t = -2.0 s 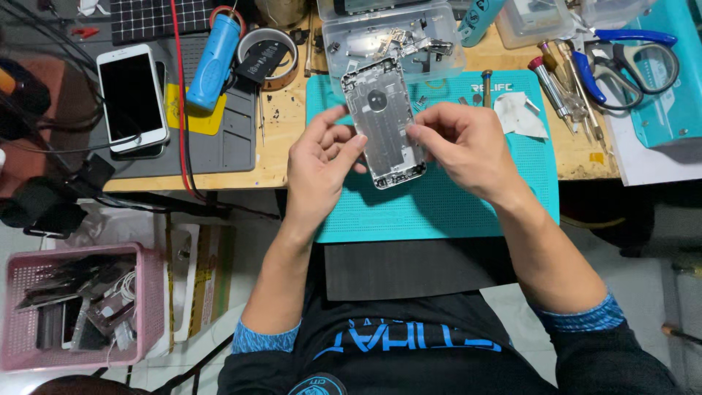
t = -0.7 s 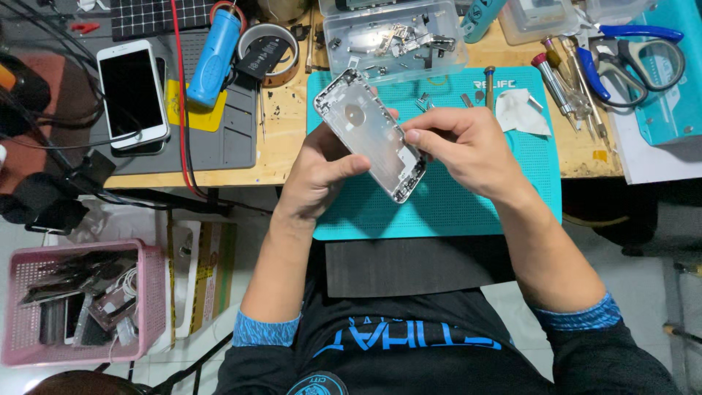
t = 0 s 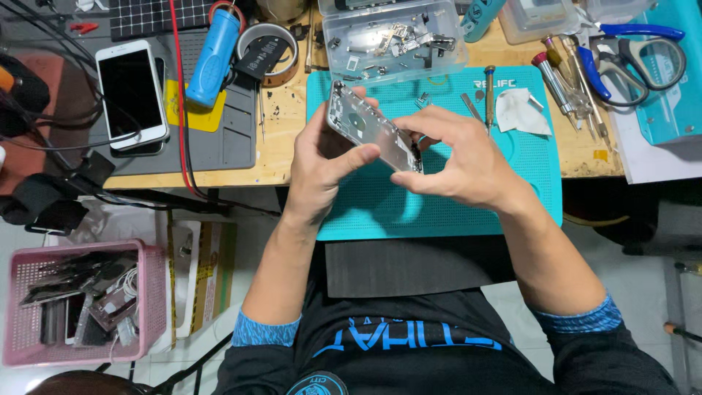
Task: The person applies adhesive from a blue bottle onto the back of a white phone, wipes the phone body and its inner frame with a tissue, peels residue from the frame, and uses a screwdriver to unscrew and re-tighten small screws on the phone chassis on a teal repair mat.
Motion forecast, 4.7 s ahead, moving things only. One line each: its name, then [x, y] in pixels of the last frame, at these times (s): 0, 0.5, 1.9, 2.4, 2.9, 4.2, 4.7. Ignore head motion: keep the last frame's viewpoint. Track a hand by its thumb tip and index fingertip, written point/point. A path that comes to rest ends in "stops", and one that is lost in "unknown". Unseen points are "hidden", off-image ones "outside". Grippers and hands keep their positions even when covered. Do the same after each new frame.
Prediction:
silver phone back housing: [374, 129] [379, 128] [379, 152] [383, 156] [381, 150] [336, 126] [359, 121]
left hand: [375, 152]/[357, 92] [368, 157]/[342, 77] [373, 136]/[374, 117] [380, 140]/[379, 127] [376, 138]/[373, 126] [321, 104]/[321, 91] [326, 119]/[315, 87]
right hand: [399, 182]/[393, 130] [404, 177]/[405, 109] [398, 130]/[394, 124] [399, 131]/[397, 129] [398, 133]/[397, 130] [348, 191]/[364, 95] [389, 164]/[389, 90]

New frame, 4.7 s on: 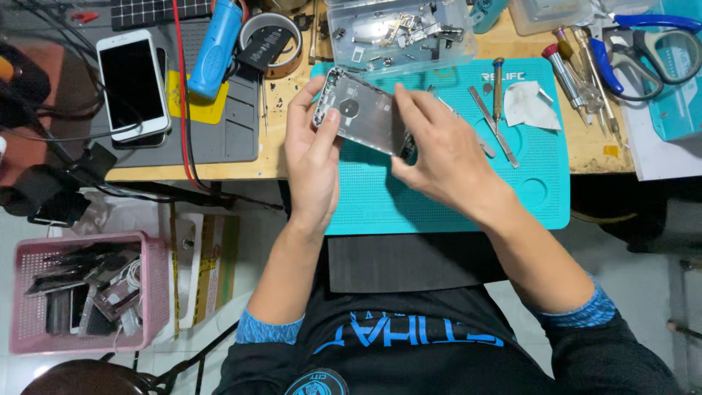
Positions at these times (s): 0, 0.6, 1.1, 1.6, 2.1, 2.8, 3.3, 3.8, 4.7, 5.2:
silver phone back housing: [365, 114] [365, 140] [379, 141] [386, 138] [371, 150] [379, 136] [375, 143] [382, 131] [382, 164] [397, 167]
black charging port flex cable: [423, 34] [423, 34] [423, 34] [423, 34] [423, 34] [431, 37] outside [411, 88] [397, 121] [391, 120]
left hand: [331, 112]/[320, 79] [357, 158]/[335, 87] [394, 165]/[351, 86] [385, 142]/[369, 108] [336, 141]/[341, 127] [366, 162]/[367, 116] [373, 131]/[350, 85] [401, 126]/[391, 109] [399, 139]/[394, 135] [394, 146]/[372, 85]
right hand: [395, 158]/[396, 82] [403, 193]/[386, 126] [394, 181]/[374, 123] [389, 178]/[384, 167] [390, 157]/[391, 93] [422, 14]/outside outside [431, 66]/[431, 53] [410, 124]/[399, 100] [424, 115]/[420, 101]

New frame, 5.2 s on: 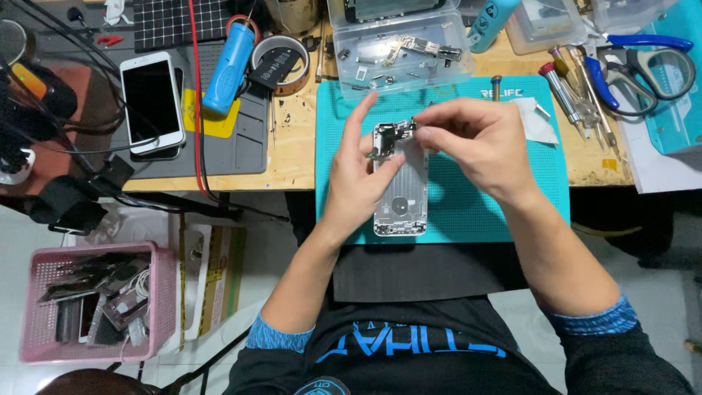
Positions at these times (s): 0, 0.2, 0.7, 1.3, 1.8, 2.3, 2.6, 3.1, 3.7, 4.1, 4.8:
black charging port flex cable: [394, 135] [391, 136] [390, 136] [392, 136] [391, 137] [388, 137] [386, 140] [382, 140] [381, 140] [381, 144] [381, 148]
left hand: [398, 161]/[376, 103] [400, 151]/[378, 97] [396, 150]/[384, 106] [398, 155]/[389, 112] [397, 155]/[390, 115] [391, 146]/[388, 117] [389, 145]/[386, 125] [387, 141]/[380, 126] [385, 143]/[380, 125] [390, 144]/[389, 127] [395, 147]/[389, 132]
right hand: [426, 130]/[422, 117] [416, 139]/[417, 124] [414, 143]/[417, 130] [418, 138]/[422, 125] [417, 139]/[420, 127] [413, 143]/[413, 132] [408, 146]/[411, 129] [405, 146]/[413, 133] [405, 146]/[411, 131] [409, 144]/[409, 134] [406, 146]/[408, 138]

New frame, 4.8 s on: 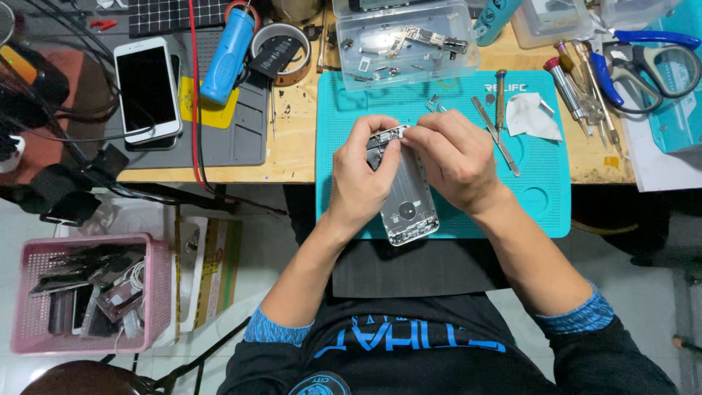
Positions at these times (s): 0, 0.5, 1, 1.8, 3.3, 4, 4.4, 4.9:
silver phone back housing: [403, 185] [400, 182] [392, 185] [389, 184] [391, 183] [394, 169] [399, 173] [392, 166]
black charging port flex cable: [384, 142] [382, 140] [380, 144] [380, 139] [389, 139] [398, 131] [405, 133] [397, 125]
left hand: [397, 141]/[392, 125] [395, 142]/[389, 123] [395, 146]/[388, 125] [387, 137]/[384, 130] [383, 142]/[386, 142] [384, 144]/[384, 129] [390, 145]/[389, 135] [382, 133]/[378, 128]

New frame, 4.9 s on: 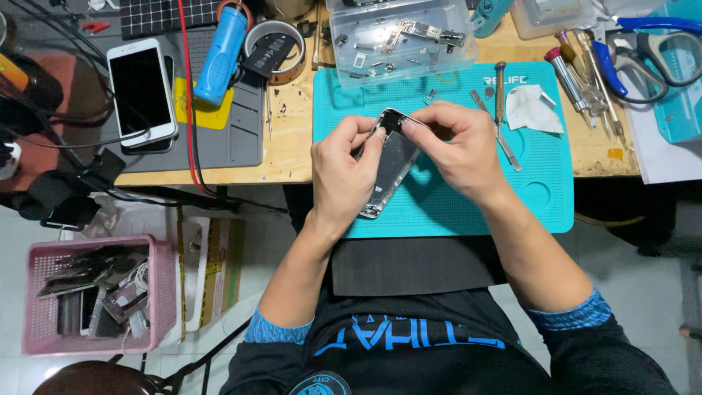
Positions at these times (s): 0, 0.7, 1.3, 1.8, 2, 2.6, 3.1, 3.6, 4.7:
silver phone back housing: [391, 163] [387, 165] [386, 171] [388, 154] [388, 146] [352, 127] [392, 154] [377, 139] [355, 137]
black charging port flex cable: [395, 122] [386, 122] [381, 126] [382, 127] [372, 117] [342, 86] [405, 133] [410, 134] [400, 132]
brass precision screwdriver: hidden hidden hidden hidden hidden hidden [454, 133] [451, 133] [483, 59]
left hand: [380, 130]/[376, 125] [390, 125]/[382, 117] [389, 122]/[385, 122] [387, 130]/[384, 121] [390, 134]/[385, 123] [347, 88]/[343, 77] [415, 140]/[408, 109] [399, 172]/[401, 109] [394, 159]/[401, 95]
right hand: [409, 129]/[407, 126] [412, 126]/[413, 129] [411, 128]/[413, 131] [418, 132]/[412, 122] [415, 139]/[414, 121] [444, 107]/[438, 92] [465, 130]/[471, 122] [454, 146]/[468, 143] [468, 75]/[466, 63]

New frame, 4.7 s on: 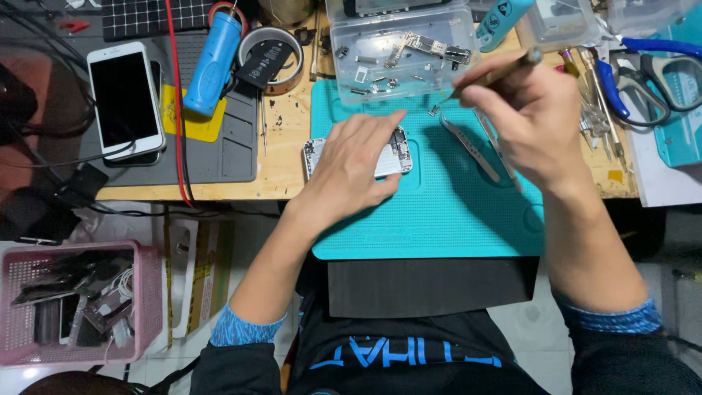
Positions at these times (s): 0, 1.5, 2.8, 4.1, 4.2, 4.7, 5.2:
brass precision screwdriver: [489, 78] [501, 70] [497, 107] [498, 111] [498, 111] [498, 111] [467, 124]
left hand: [394, 174]/[402, 110] [419, 149]/[408, 125] [417, 159]/[411, 152] [413, 160]/[409, 149] [413, 160]/[409, 149] [411, 158]/[407, 149] [396, 179]/[392, 173]
right hand: [473, 93]/[471, 81] [489, 80]/[497, 65] [481, 119]/[493, 95] [479, 120]/[491, 99] [479, 120]/[491, 99] [479, 123]/[491, 99] [450, 139]/[482, 87]

